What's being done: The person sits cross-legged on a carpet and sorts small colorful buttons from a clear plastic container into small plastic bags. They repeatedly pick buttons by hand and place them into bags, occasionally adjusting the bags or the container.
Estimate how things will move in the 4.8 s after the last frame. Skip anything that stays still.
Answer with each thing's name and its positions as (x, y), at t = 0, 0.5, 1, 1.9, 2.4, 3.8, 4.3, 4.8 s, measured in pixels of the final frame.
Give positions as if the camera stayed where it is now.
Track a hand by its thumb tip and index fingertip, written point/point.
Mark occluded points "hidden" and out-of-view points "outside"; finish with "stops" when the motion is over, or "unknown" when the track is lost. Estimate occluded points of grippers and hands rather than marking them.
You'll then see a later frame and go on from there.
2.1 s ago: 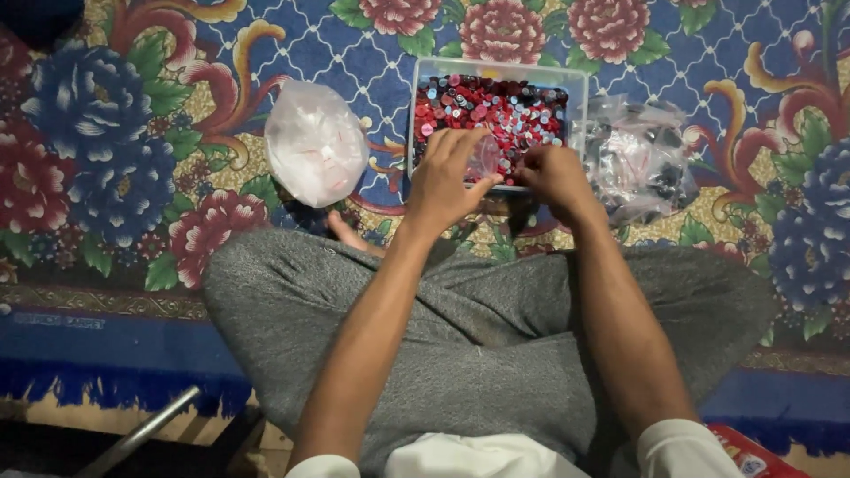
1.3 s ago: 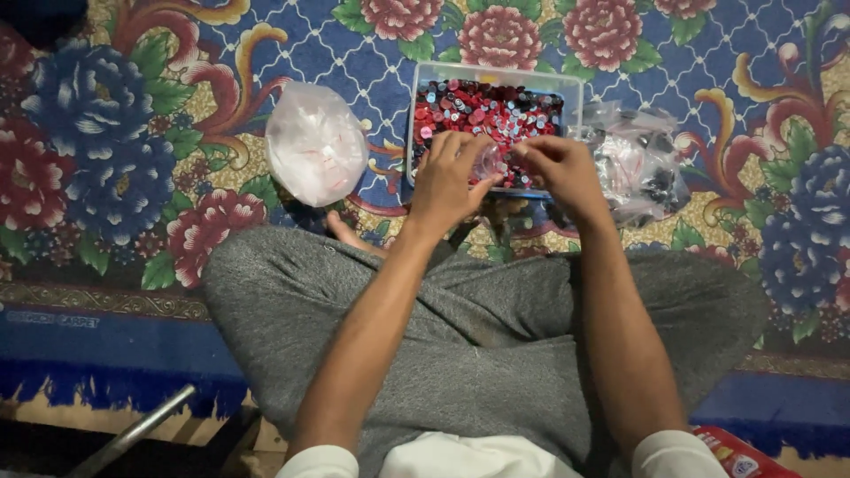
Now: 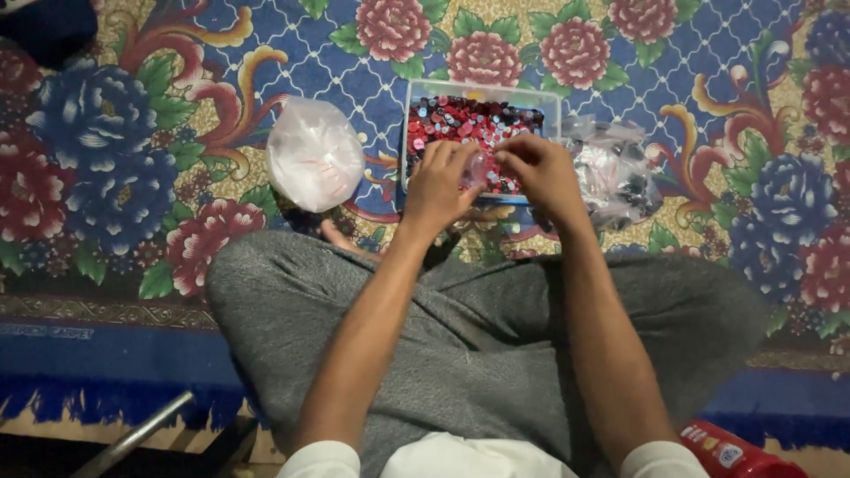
right hand: (490, 160)/(489, 149) (502, 174)/(506, 172) (494, 171)/(493, 164) (499, 178)/(497, 178) (487, 161)/(484, 158) (483, 170)/(482, 164) (490, 188)/(479, 184) (487, 184)/(479, 183)

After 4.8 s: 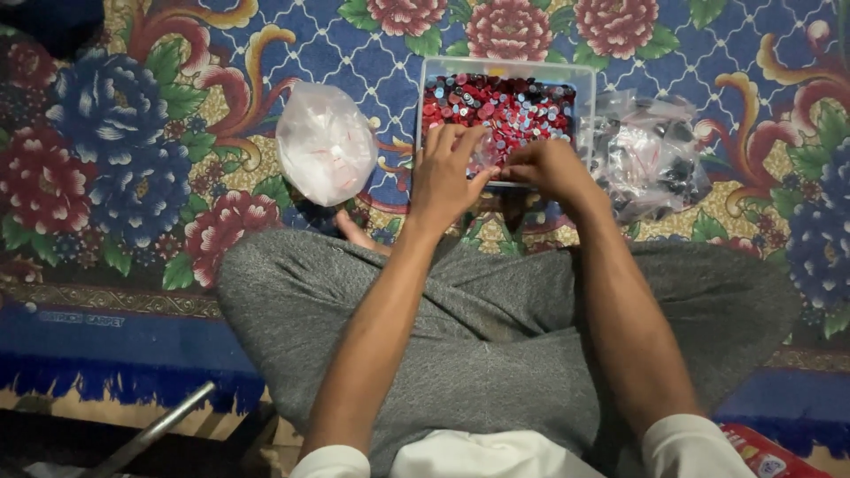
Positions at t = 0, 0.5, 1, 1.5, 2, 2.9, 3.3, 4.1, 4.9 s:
right hand: (509, 175)/(500, 173) (502, 167)/(497, 159) (533, 178)/(529, 175) (525, 184)/(528, 178) (524, 168)/(527, 172) (508, 163)/(503, 155) (525, 179)/(526, 174) (518, 166)/(515, 160) (534, 174)/(529, 166)

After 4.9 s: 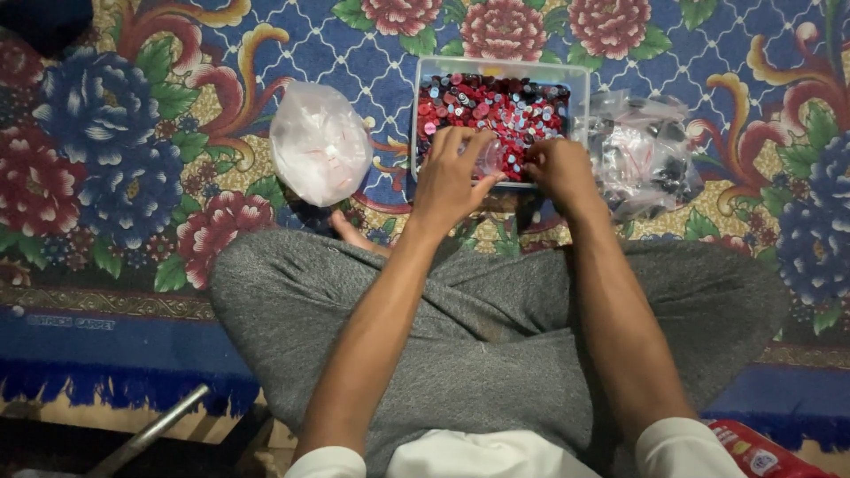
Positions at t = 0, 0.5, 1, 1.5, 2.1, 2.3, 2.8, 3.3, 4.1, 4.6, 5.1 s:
small clear zip bag: (487, 157) (489, 156) (507, 154) (502, 150) (501, 151) (503, 154) (495, 126) (487, 124) (478, 123) (496, 140) (480, 126)
left hand: (496, 179)/(494, 138) (496, 177)/(493, 138) (505, 174)/(510, 134) (508, 169)/(505, 129) (510, 172)/(503, 134) (510, 174)/(505, 137) (514, 151)/(502, 107) (491, 147)/(488, 105) (502, 144)/(483, 103) (505, 161)/(502, 118) (509, 143)/(486, 108)
right hand: (529, 172)/(524, 164) (531, 159)/(529, 154) (518, 153)/(513, 151) (525, 166)/(532, 161) (543, 153)/(549, 148) (526, 152)/(533, 149) (545, 139)/(546, 136) (530, 156)/(533, 153) (525, 157)/(528, 149) (523, 141)/(520, 138) (535, 168)/(532, 160)

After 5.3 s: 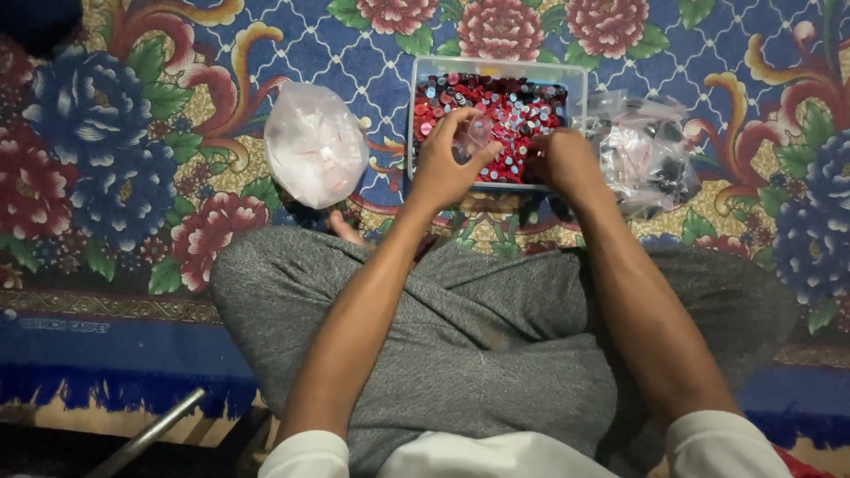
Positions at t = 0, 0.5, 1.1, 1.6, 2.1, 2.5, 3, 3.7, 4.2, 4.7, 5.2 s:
small clear zip bag: (474, 134) (474, 133) (492, 152) stops
left hand: (502, 153)/(479, 116) (501, 152)/(479, 115) (499, 175)/(498, 131) (499, 170)/(494, 131) (498, 170)/(494, 130) (497, 170)/(492, 130) (497, 170)/(491, 130) (498, 170)/(491, 131) (498, 172)/(493, 131) (497, 176)/(502, 134) (501, 175)/(502, 131)
right hand: (529, 178)/(527, 165) (520, 173)/(520, 168) (521, 149)/(519, 140) (548, 169)/(550, 164) (543, 180)/(554, 171) (544, 174)/(552, 171) (541, 154)/(545, 160) (541, 179)/(551, 169) (536, 155)/(532, 152) (516, 161)/(513, 157) (550, 178)/(555, 172)

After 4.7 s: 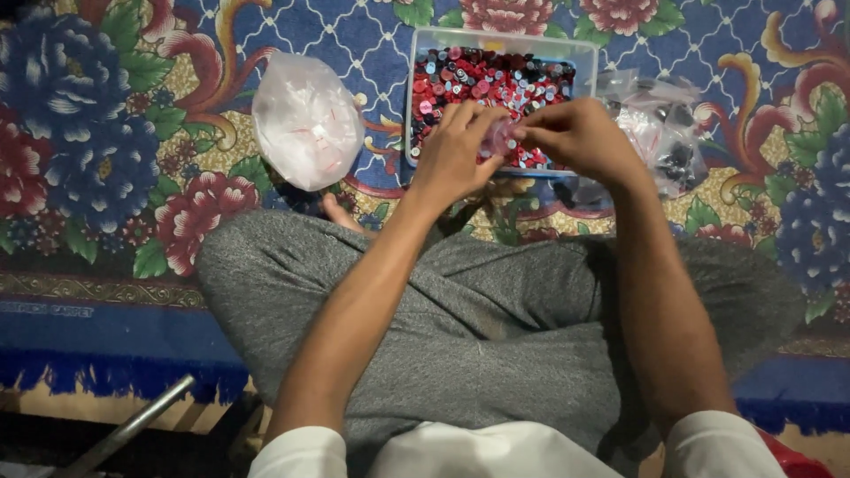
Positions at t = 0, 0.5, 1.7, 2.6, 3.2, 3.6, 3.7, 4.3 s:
small clear zip bag: (498, 138) (494, 134) (491, 127) (483, 119) (483, 119) (485, 125) (487, 128) (489, 134)
left hand: (499, 159)/(506, 114) (503, 159)/(505, 111) (506, 152)/(502, 105) (506, 144)/(494, 95) (506, 143)/(493, 92) (502, 148)/(493, 99) (502, 153)/(497, 103) (496, 152)/(500, 107)
right hand: (521, 144)/(517, 140) (552, 162)/(558, 156) (541, 146)/(540, 144) (534, 128)/(532, 114) (498, 141)/(508, 141) (523, 121)/(526, 123) (519, 124)/(521, 126) (506, 129)/(502, 128)

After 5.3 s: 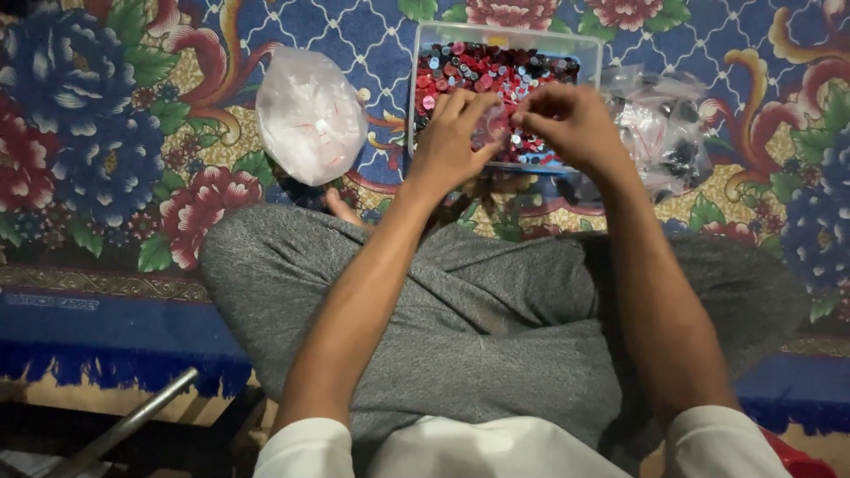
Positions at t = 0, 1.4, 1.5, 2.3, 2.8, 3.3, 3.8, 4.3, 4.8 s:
small clear zip bag: (493, 126) (717, 111) (732, 105) hidden hidden hidden hidden hidden hidden
small clear zip bag: hidden hidden hidden hidden (312, 35) (478, 97) (494, 112) (490, 128) (510, 134)
left hand: (498, 145)/(500, 99) (336, 132)/(327, 104) (347, 135)/(326, 103) (330, 124)/(329, 115) (336, 65)/(325, 57) (493, 136)/(492, 121) (496, 128)/(499, 110) (485, 133)/(488, 117) (512, 160)/(521, 108)
right hand: (518, 122)/(517, 122) (775, 85)/(766, 85) (790, 91)/(782, 84) (578, 119)/(576, 105) (533, 125)/(528, 112) (494, 124)/(495, 107) (514, 119)/(503, 108) (498, 136)/(497, 123) (516, 136)/(514, 126)

